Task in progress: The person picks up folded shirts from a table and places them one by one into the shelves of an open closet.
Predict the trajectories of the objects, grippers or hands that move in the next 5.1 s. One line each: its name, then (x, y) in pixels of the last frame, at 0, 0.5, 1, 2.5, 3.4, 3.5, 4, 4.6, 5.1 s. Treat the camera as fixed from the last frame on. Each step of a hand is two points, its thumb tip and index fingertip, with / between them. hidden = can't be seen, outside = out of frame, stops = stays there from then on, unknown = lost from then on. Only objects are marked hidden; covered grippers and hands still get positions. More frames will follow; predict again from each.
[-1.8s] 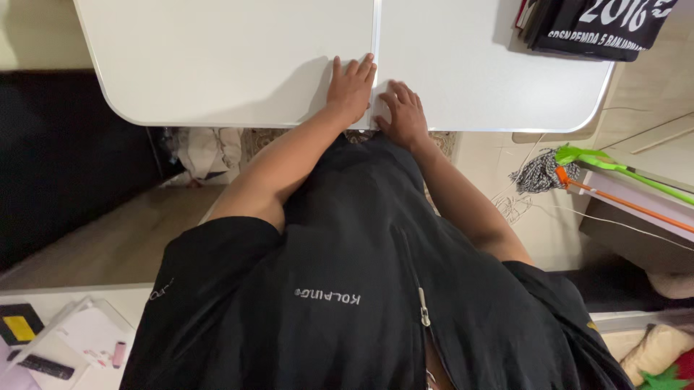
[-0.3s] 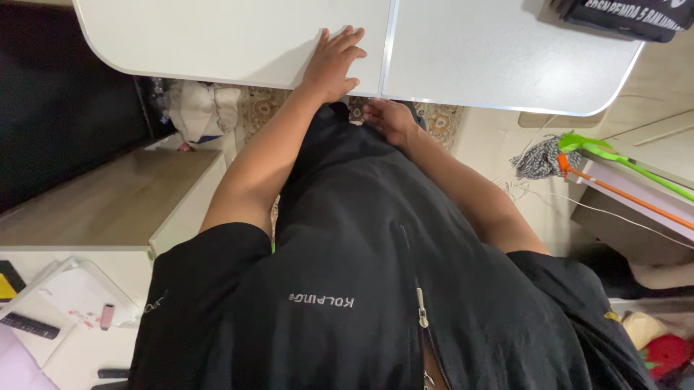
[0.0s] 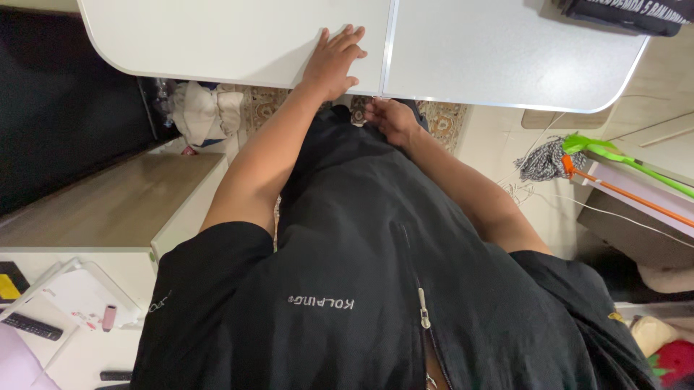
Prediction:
black "Sweet Memories 2016" T-shirt: (627, 13) (627, 13) (627, 13) (627, 13) outside outside outside (556, 128) (585, 191)
left hand: (354, 82)/(362, 55) (348, 80)/(355, 54) (344, 75)/(354, 26) (471, 44)/(465, 19) outside outside outside (532, 122)/(521, 115) (593, 148)/(593, 136)
right hand: (377, 99)/(372, 104) (367, 96)/(376, 112) (371, 100)/(378, 113) (560, 13)/(542, 15) (616, 17)/(581, 13) (615, 10)/(580, 8) outside (604, 138)/(582, 93) (660, 261)/(652, 195)

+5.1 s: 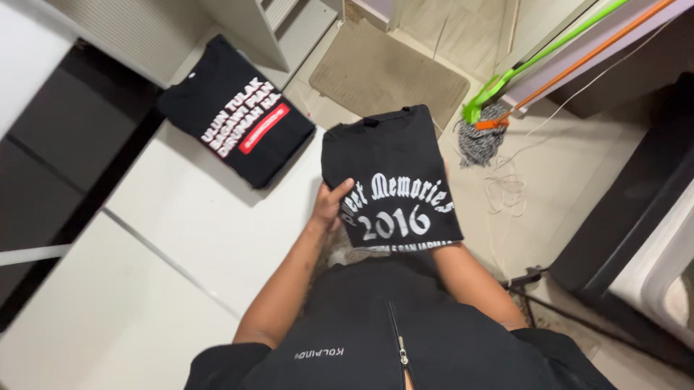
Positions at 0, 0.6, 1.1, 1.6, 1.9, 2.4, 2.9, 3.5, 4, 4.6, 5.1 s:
black "Sweet Memories 2016" T-shirt: (390, 182) (542, 135) (463, 40) outside outside outside outside outside stops
left hand: (351, 180)/(354, 167) (526, 129)/(519, 104) (434, 60)/(436, 41) outside outside outside outside outside outside (303, 197)/(300, 219) (280, 220)/(281, 238)
right hand: (446, 166)/(393, 159) (653, 105)/(595, 92) outside outside outside outside outside outside outside (316, 133)/(310, 134) (332, 147)/(327, 147)

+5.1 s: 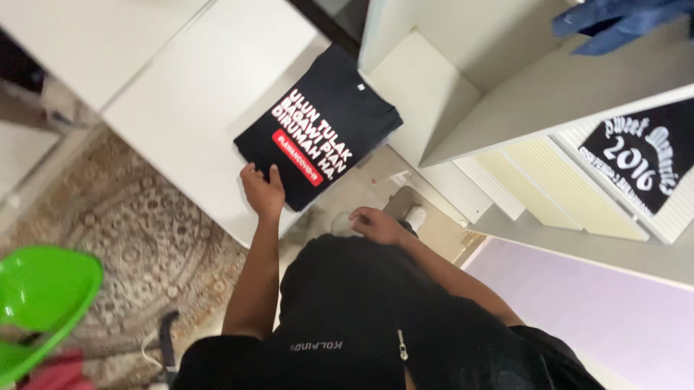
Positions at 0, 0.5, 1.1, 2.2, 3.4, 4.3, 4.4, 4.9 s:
black "Ulun Tulak" T-shirt with red banner: (318, 130) (320, 125) (387, 150) (566, 225) outside outside outside outside
left hand: (275, 167)/(252, 166) (293, 152)/(286, 138) (432, 176)/(428, 158) (554, 187)/(575, 185) outside outside outside (674, 172)/(677, 139)
right hand: (354, 226)/(352, 220) (362, 210)/(360, 206) (417, 161)/(401, 143) (655, 252)/(631, 222) outside outside outside outside

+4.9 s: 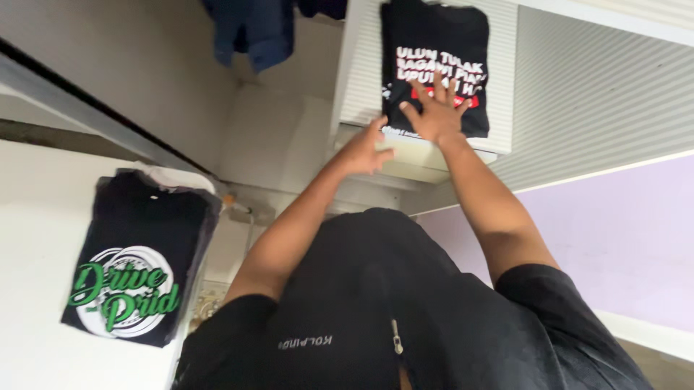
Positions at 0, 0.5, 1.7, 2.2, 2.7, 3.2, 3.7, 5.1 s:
dark T-shirt with green "Drive Pride" print: (136, 262) (136, 262) (140, 264) (264, 247) (399, 230) (437, 205) (490, 80) (469, 112)
left hand: (394, 152)/(385, 119) (203, 277)/(182, 268) (123, 302)/(124, 287) (236, 307)/(232, 270) (275, 214)/(327, 219) (411, 195)/(419, 181) (475, 46)/(468, 44) (440, 109)/(440, 110)
right hand: (402, 107)/(414, 82) (317, 228)/(323, 211) (214, 312)/(214, 309) (266, 234)/(252, 223) (397, 223)/(385, 206) (501, 186)/(483, 167) (542, 59)/(574, 23) (505, 133)/(497, 132)

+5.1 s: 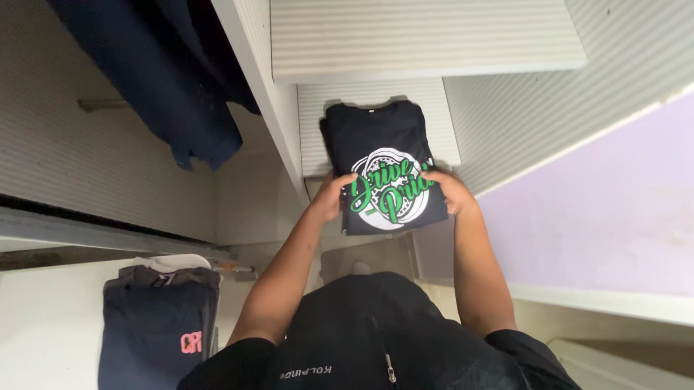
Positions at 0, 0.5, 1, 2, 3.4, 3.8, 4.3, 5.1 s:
dark T-shirt with green "Drive Pride" print: (385, 168) (450, 180) (444, 31) (439, 26) stops
navy T-shirt with pink logo: (154, 338) (154, 338) (154, 338) (154, 338) (154, 338) (154, 338) (174, 384) (295, 268)
left hand: (355, 176)/(358, 174) (363, 185)/(376, 142) outside (420, 122)/(412, 72) outside outside outside outside/(224, 359)
right hand: (425, 176)/(420, 174) (540, 208)/(524, 174) outside (454, 67)/(472, 41) outside outside outside (271, 277)/(261, 277)

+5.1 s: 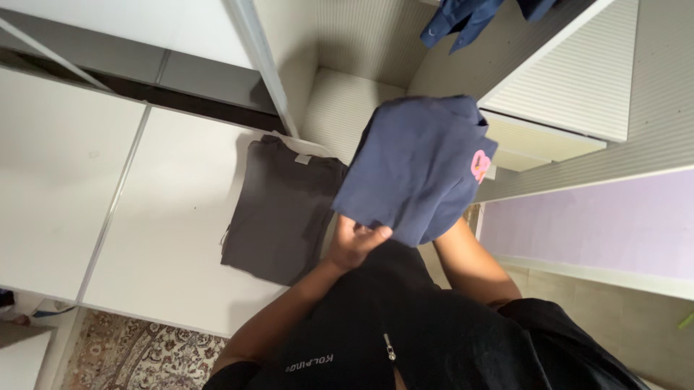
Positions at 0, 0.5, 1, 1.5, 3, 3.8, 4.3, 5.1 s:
navy T-shirt with pink logo: (418, 168) (419, 193) (513, 163) outside (629, 68) stops
left hand: (383, 225)/(372, 197) (383, 184)/(388, 168) (491, 143)/(497, 126) outside (595, 95)/(587, 69) (481, 179)/(478, 173) (347, 228)/(329, 221) (301, 225)/(266, 228)
right hand: (422, 151)/(409, 151) (436, 179)/(428, 189) (609, 168)/(588, 179) outside (600, 93)/(609, 73) (531, 160)/(530, 157) (391, 238)/(376, 221) (372, 237)/(359, 219)

